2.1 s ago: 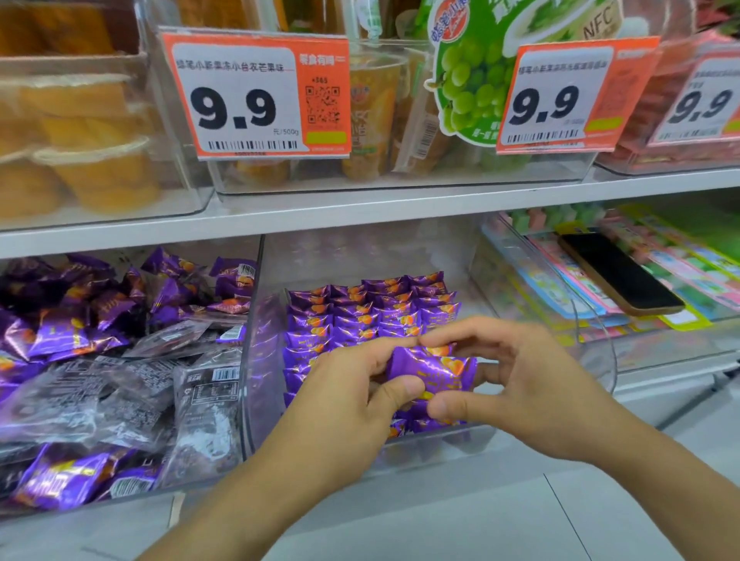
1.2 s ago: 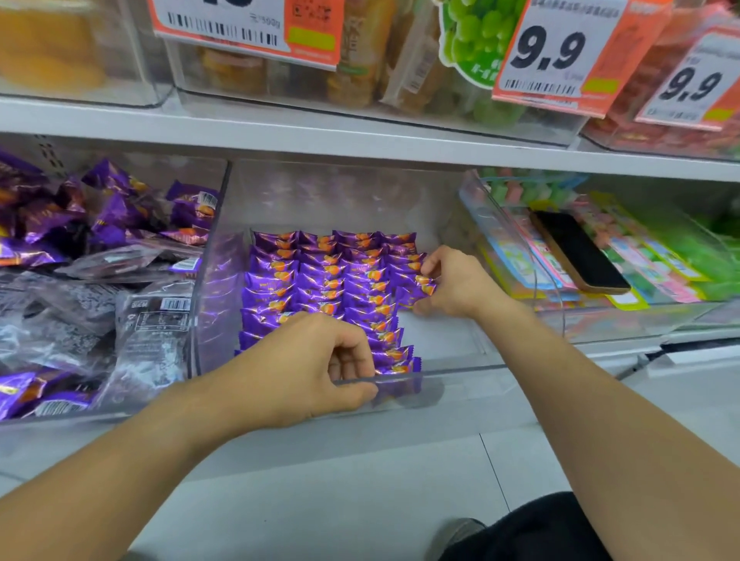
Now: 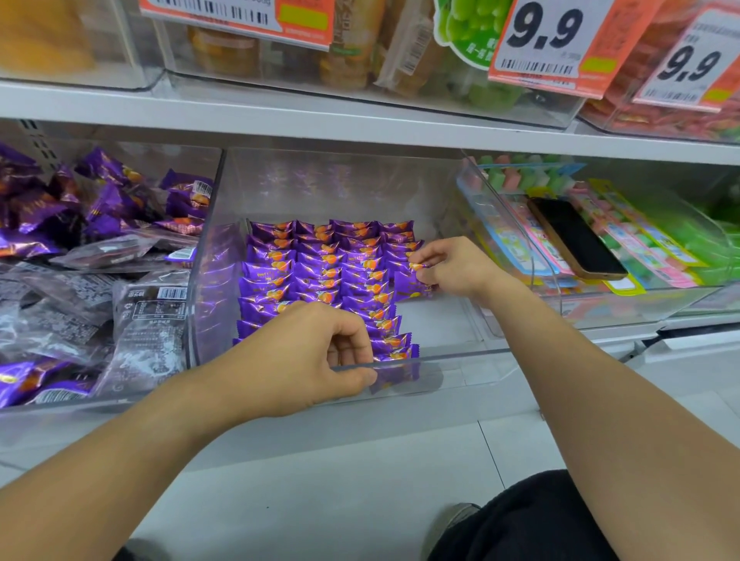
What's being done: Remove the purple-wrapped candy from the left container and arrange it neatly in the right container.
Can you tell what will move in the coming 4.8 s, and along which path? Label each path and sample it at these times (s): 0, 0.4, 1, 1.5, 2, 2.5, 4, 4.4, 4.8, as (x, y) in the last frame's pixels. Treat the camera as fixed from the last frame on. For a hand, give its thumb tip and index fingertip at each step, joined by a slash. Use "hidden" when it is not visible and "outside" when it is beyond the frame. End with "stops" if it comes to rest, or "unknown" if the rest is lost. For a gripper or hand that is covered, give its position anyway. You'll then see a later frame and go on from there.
purple-wrapped candy: hidden hidden hidden hidden hidden hidden (230, 242) (339, 259) (357, 307)
purple-wrapped candy: hidden hidden hidden hidden hidden hidden (282, 233) (411, 241) (411, 287)
left hand: (376, 377)/(368, 372) (377, 377)/(367, 373) (375, 376)/(367, 371) (377, 377)/(367, 372) (381, 377)/(368, 369) (84, 226)/(77, 229) (234, 272)/(226, 222) (350, 292)/(330, 256) (378, 267)/(389, 287)
right hand: (418, 276)/(412, 267) (413, 279)/(435, 275) (415, 271)/(440, 262) (422, 276)/(426, 278) (418, 267)/(433, 265) (137, 281)/(135, 270) (253, 291)/(284, 229) (379, 270)/(409, 230) (398, 313)/(384, 256)

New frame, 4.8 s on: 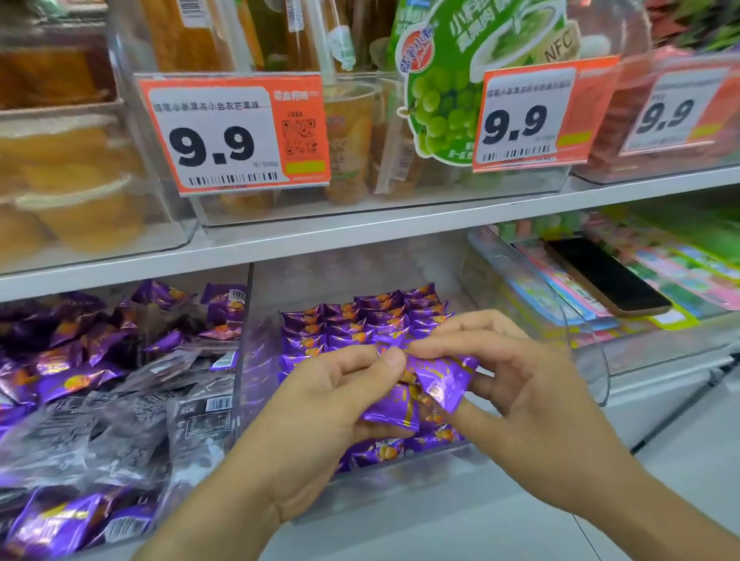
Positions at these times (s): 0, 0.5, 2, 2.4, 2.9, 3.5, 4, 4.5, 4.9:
purple-wrapped candy: (391, 403) (377, 389) (432, 423) (481, 348) (455, 376) (452, 374) stops
purple-wrapped candy: (441, 377) (448, 341) (465, 419) (484, 332) (454, 362) (451, 361) (443, 360) stops
left hand: (405, 362)/(420, 374) (384, 366)/(401, 372) (417, 399)/(421, 433) (434, 470)/(415, 439) (426, 467)/(400, 467) (426, 467)/(396, 469) (429, 471)/(401, 468) (95, 398)/(85, 401) (14, 410)/outside
right hand: (433, 402)/(407, 355) (456, 388)/(452, 333) (461, 493)/(431, 403) (472, 373)/(474, 328) (459, 403)/(458, 354) (452, 404)/(461, 352) (458, 357)/(478, 330) (228, 435)/(229, 422) (46, 388)/(60, 347)

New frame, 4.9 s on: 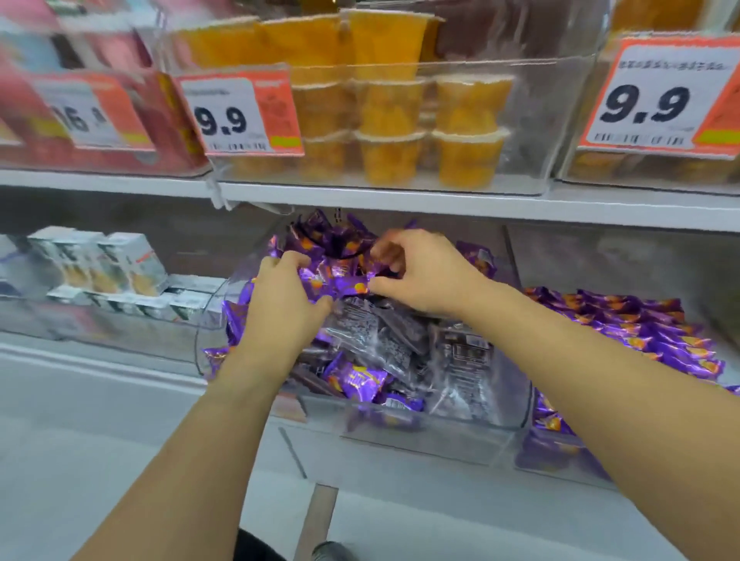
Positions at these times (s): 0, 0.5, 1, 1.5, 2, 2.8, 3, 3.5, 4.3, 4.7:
purple-wrapped candy: (318, 281) (326, 271) (488, 315) (703, 399) outside outside outside outside outside outside
purple-wrapped candy: (353, 283) (356, 277) (577, 327) outside outside outside outside outside outside outside
left hand: (331, 294)/(309, 258) (338, 272)/(313, 273) (512, 298)/(482, 325) (704, 353)/(711, 394) outside outside outside outside/(735, 387) (715, 477)/(697, 464) (711, 475)/(698, 467)
right hand: (367, 284)/(371, 258) (358, 278)/(363, 281) (569, 301)/(542, 315) outside outside outside outside outside outside outside

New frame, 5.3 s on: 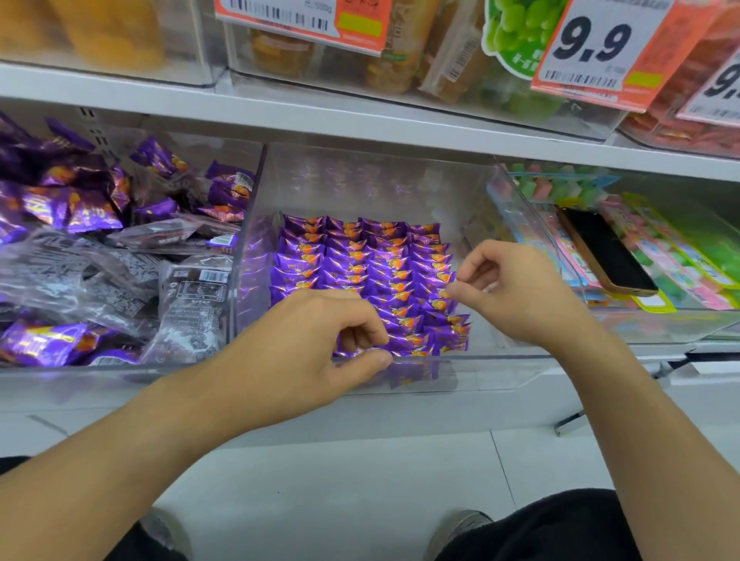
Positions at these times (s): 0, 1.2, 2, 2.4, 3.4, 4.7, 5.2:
purple-wrapped candy: hidden outside (77, 202) (290, 225) (423, 260) (458, 348) (450, 350)
purple-wrapped candy: hidden (45, 215) (136, 198) (348, 227) (440, 275) (463, 343) (452, 344)
left hand: (386, 357)/(379, 356) (29, 239)/(6, 196) (91, 183)/(128, 179) (294, 218)/(294, 221) (434, 253)/(429, 266) (427, 370)/(411, 363) (427, 369)/(413, 363)
right hand: (444, 289)/(462, 283) (52, 246)/(69, 207) (161, 280)/(172, 196) (353, 291)/(364, 237) (414, 335)/(432, 273) (476, 361)/(462, 334) (456, 354)/(475, 348)

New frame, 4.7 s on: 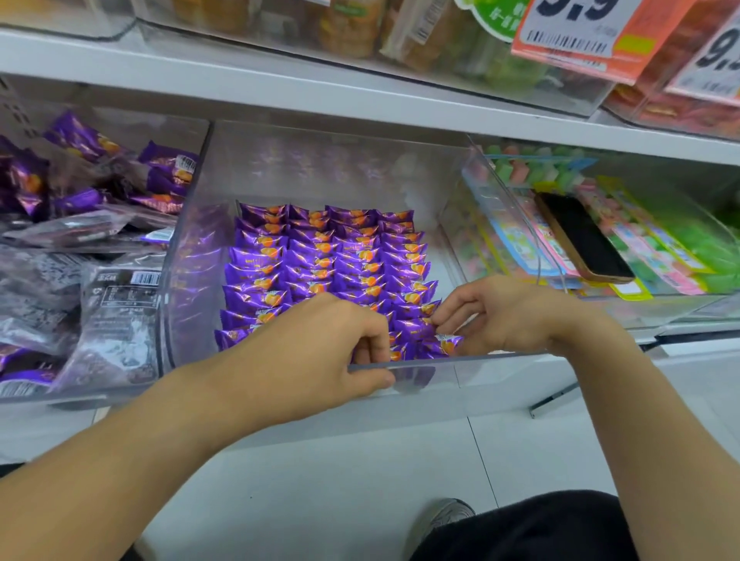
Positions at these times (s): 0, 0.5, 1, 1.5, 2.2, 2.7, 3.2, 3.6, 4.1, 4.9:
purple-wrapped candy: hidden hidden hidden hidden hidden outside (4, 185) (314, 244) (350, 245) (364, 277)
purple-wrapped candy: hidden hidden hidden hidden hidden outside (131, 193) (349, 204) (423, 243) (462, 249)
left hand: (398, 377)/(380, 369) (398, 375)/(382, 368) (394, 363)/(384, 358) (47, 247)/(35, 256) outside outside outside/(8, 194) (309, 223)/(346, 234) (388, 230)/(395, 247) (362, 281)/(380, 219)
right hand: (452, 359)/(437, 330) (431, 352)/(451, 345) (433, 320)/(448, 301) (128, 317)/(136, 311) outside/(4, 132) outside/(1, 157) (181, 208)/(133, 186) (356, 267)/(357, 244) (412, 293)/(428, 241) (461, 283)/(449, 254)

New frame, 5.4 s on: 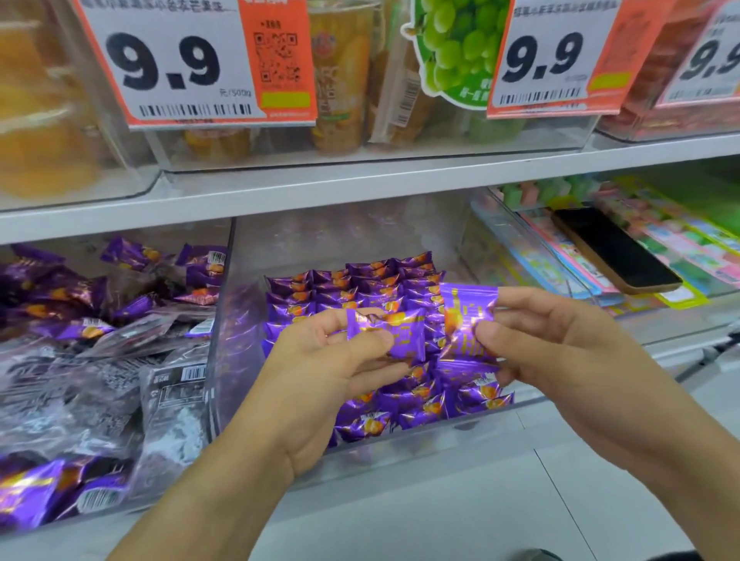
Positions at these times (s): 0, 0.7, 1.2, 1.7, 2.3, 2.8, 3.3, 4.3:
purple-wrapped candy: (386, 334) (398, 327) (412, 335) (451, 241) (441, 257) (438, 267) stops
purple-wrapped candy: (468, 323) (436, 335) (430, 334) (465, 237) (443, 251) (439, 261) stops
left hand: (390, 338)/(390, 320) (397, 329)/(394, 306) (420, 326)/(415, 332) (441, 437)/(421, 415) (426, 437)/(398, 434) (428, 434)/(400, 427) (429, 435)/(400, 425) (427, 434)/(404, 414)
right hand: (477, 329)/(469, 316) (455, 356)/(455, 323) (425, 371)/(432, 314) (441, 268)/(455, 228) (461, 257)/(452, 247) (460, 280)/(444, 256) (450, 281)/(446, 259) (456, 250)/(447, 240)

